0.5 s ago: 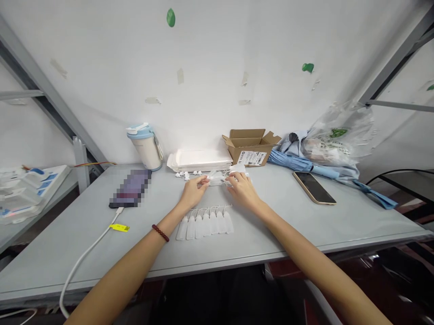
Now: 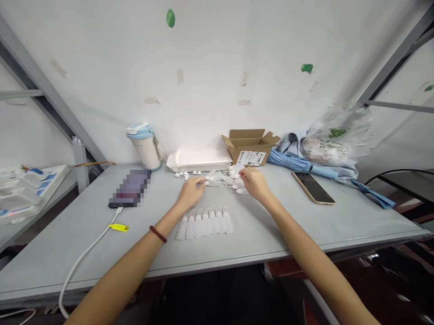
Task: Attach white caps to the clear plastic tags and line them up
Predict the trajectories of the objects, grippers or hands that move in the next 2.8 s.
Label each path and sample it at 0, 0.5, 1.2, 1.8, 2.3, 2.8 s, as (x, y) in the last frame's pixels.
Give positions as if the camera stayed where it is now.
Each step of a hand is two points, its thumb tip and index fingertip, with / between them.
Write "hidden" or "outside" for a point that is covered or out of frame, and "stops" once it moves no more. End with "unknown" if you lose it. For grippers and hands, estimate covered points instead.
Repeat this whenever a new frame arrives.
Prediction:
small white cap: (186, 176) (187, 176) (188, 179) (190, 182) (213, 184) (211, 181)
clear plastic tag: hidden (238, 186) (239, 186) (240, 182) (223, 185) (219, 189)
left hand: (204, 184)/(208, 180) (186, 180)/(190, 178) (186, 183)/(192, 180) (189, 183)/(193, 180) (216, 185)/(215, 183) (213, 180)/(210, 179)
right hand: (243, 175)/(238, 176) (242, 180)/(239, 178) (243, 184)/(240, 184) (243, 183)/(238, 181) (225, 184)/(223, 183) (221, 189)/(218, 187)

